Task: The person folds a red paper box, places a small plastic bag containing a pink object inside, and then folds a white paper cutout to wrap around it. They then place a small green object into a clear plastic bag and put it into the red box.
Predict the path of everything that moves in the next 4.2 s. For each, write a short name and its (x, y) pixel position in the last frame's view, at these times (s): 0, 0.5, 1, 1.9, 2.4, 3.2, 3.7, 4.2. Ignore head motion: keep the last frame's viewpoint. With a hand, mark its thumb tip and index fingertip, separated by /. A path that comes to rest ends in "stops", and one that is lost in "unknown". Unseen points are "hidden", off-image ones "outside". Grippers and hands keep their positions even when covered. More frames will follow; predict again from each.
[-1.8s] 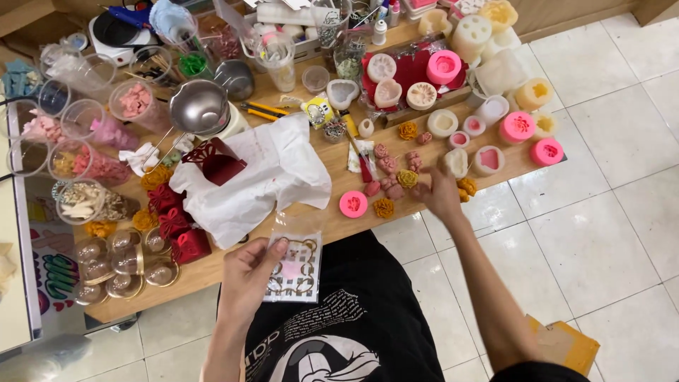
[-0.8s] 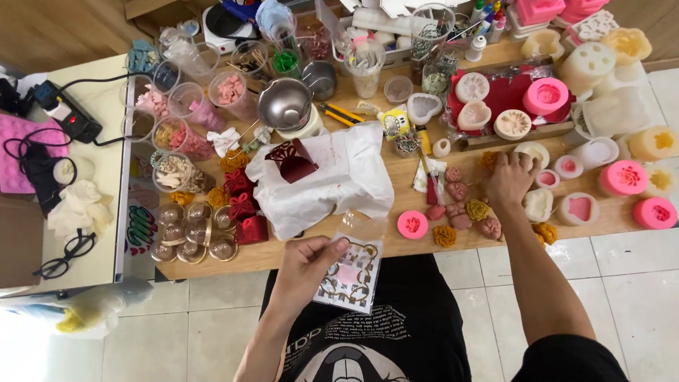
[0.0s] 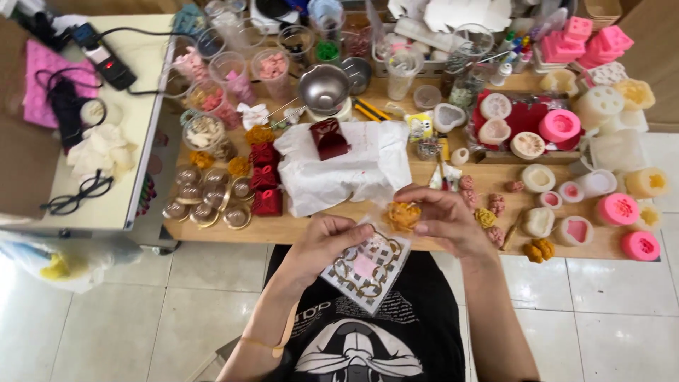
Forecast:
clear plastic bag with bear print: (366, 262) (351, 274) (349, 263) (348, 259) (341, 268) (350, 273) (364, 259) (381, 252)
orange flower-shaped candle: (403, 215) (379, 237) (387, 225) (373, 233) (359, 241) (354, 238) (369, 235) (385, 247)
left hand: (368, 231)/(371, 244) (357, 237)/(360, 247) (359, 237)/(346, 242) (355, 228)/(360, 229) (346, 240)/(353, 217) (351, 237)/(354, 222) (362, 237)/(365, 210) (368, 242)/(369, 204)
right hand: (415, 230)/(399, 200) (394, 253)/(371, 224) (405, 228)/(384, 209) (379, 238)/(371, 211) (369, 265)/(353, 223) (368, 225)/(366, 216) (384, 208)/(383, 200) (390, 212)/(389, 206)

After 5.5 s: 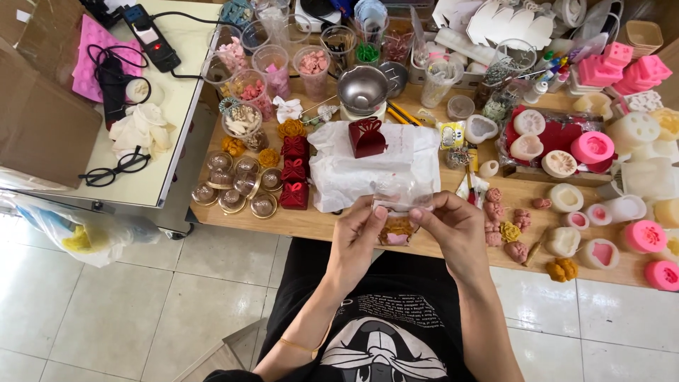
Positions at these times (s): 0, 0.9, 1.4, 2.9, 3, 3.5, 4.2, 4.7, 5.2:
clear plastic bag with bear print: (397, 221) (402, 224) (395, 228) (394, 186) (396, 185) (408, 184) (395, 195) (395, 191) (389, 184)
orange flower-shaped candle: (398, 228) (403, 227) (394, 236) (393, 185) (395, 183) (411, 186) (399, 196) stops
left hand: (381, 211)/(398, 215) (384, 216)/(383, 200) (378, 203)/(380, 193) (380, 170)/(379, 165) (377, 166)/(380, 161) (400, 185)/(400, 157) (387, 180)/(383, 177) (370, 154)/(387, 163) (397, 163)/(397, 167)
right hand: (416, 213)/(420, 211) (426, 213)/(426, 207) (422, 210)/(419, 198) (400, 177)/(406, 168) (406, 170)/(411, 168) (424, 161)/(418, 176) (413, 169)/(419, 171) (409, 168)/(412, 172) (413, 154)/(412, 173)

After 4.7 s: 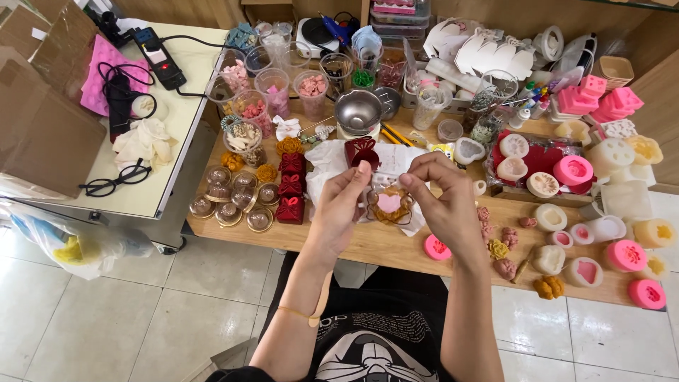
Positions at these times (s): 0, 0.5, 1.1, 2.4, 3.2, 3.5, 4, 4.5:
clear plastic bag with bear print: (389, 201) (384, 193) (380, 194) (374, 185) (376, 187) (379, 197) (383, 193) (391, 194)
orange flower-shaped candle: (389, 209) (388, 207) (384, 207) hidden (379, 192) (379, 201) (384, 193) (391, 193)
left hand: (366, 166)/(381, 175) (391, 174)/(391, 179) (385, 176)/(385, 181) (372, 168)/(375, 178) (370, 170)/(373, 169) (368, 168)/(370, 176) (378, 176)/(367, 152) (384, 177)/(378, 160)
right hand: (402, 179)/(405, 183) (406, 167)/(405, 184) (398, 168)/(400, 183) (391, 167)/(388, 173) (389, 170)/(386, 175) (385, 174)/(392, 183) (400, 175)/(397, 172) (412, 168)/(411, 179)

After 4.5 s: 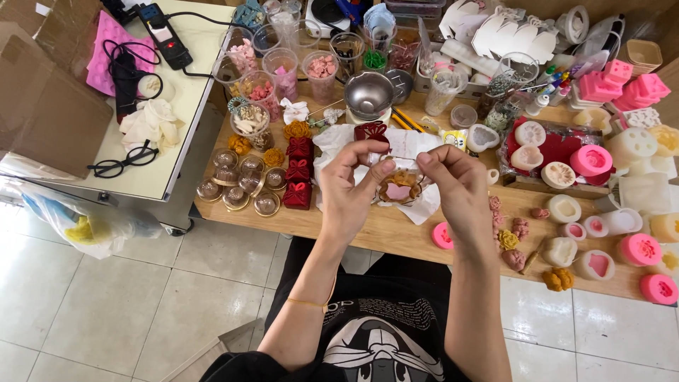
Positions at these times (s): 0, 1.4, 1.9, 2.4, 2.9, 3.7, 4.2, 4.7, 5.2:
clear plastic bag with bear print: (400, 184) (386, 187) (384, 186) (395, 177) (446, 160) (409, 190) (394, 212) (414, 214) (430, 210)
orange flower-shaped candle: (400, 183) (387, 186) (409, 177) (429, 170) (446, 163) (407, 190) (391, 213) (412, 213) (430, 209)
red paper box with butterfly top: (371, 136) (371, 136) (371, 136) (371, 136) (371, 138) (388, 153) (373, 179) (359, 198) (371, 199)
left hand: (394, 165)/(387, 148) (381, 162)/(379, 163) (390, 169)/(389, 170) (394, 152)/(384, 141) (379, 153)/(362, 131) (378, 172)/(384, 156) (366, 175)/(367, 163) (365, 198)/(362, 192) (375, 196)/(366, 190)
right hand: (423, 157)/(421, 168) (403, 178)/(403, 160) (383, 194)/(387, 179) (385, 191)/(395, 176) (445, 172)/(449, 157) (409, 207)/(410, 183) (397, 232)/(398, 195) (415, 236)/(415, 197) (429, 230)/(437, 197)

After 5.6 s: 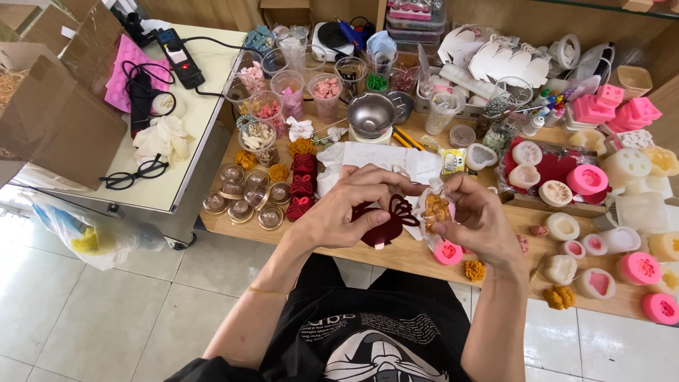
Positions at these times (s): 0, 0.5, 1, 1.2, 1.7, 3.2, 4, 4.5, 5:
clear plastic bag with bear print: (435, 212) (435, 178) (413, 194) (414, 193) (387, 140) hidden hidden hidden hidden
orange flower-shaped candle: (436, 211) (440, 180) (411, 195) (412, 192) (385, 140) hidden hidden hidden hidden
red paper box with butterfly top: (384, 223) (401, 227) (387, 231) (391, 219) (379, 168) (385, 167) (387, 167) (384, 157) (379, 162)
left hand: (389, 221)/(378, 219) (401, 233)/(395, 225) (393, 235)/(387, 226) (394, 229)/(391, 222) (389, 181)/(391, 170) (383, 183)/(379, 174) (381, 181)/(379, 161) (386, 178)/(377, 151) (385, 172)/(380, 155)
right hand: (434, 229)/(441, 201) (443, 181)/(437, 157) (416, 214)/(422, 184) (420, 210)/(419, 181) (389, 140)/(391, 130) (392, 157)/(396, 149) (403, 171)/(392, 170) (414, 163)/(409, 141) (388, 186)/(381, 172)

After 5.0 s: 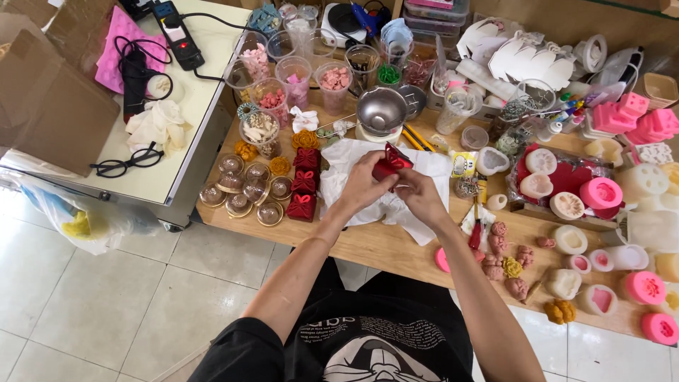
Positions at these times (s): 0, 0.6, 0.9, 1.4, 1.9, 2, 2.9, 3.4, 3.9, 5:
left hand: (397, 178)/(393, 159) (382, 176)/(392, 147) (381, 171)/(391, 153) (385, 178)/(390, 170) (383, 179)/(393, 168) (382, 180)/(394, 167) (396, 163)/(389, 170) (396, 165)/(392, 175) (394, 163)/(392, 173) (393, 164)/(389, 177)
right hand: (398, 191)/(391, 176) (405, 161)/(401, 151) (404, 156)/(406, 157) (401, 159)/(401, 160) (400, 144)/(398, 153) (400, 151)/(399, 153) (404, 176)/(407, 182) (407, 170)/(407, 174) (405, 168)/(404, 174) (406, 163)/(405, 168)

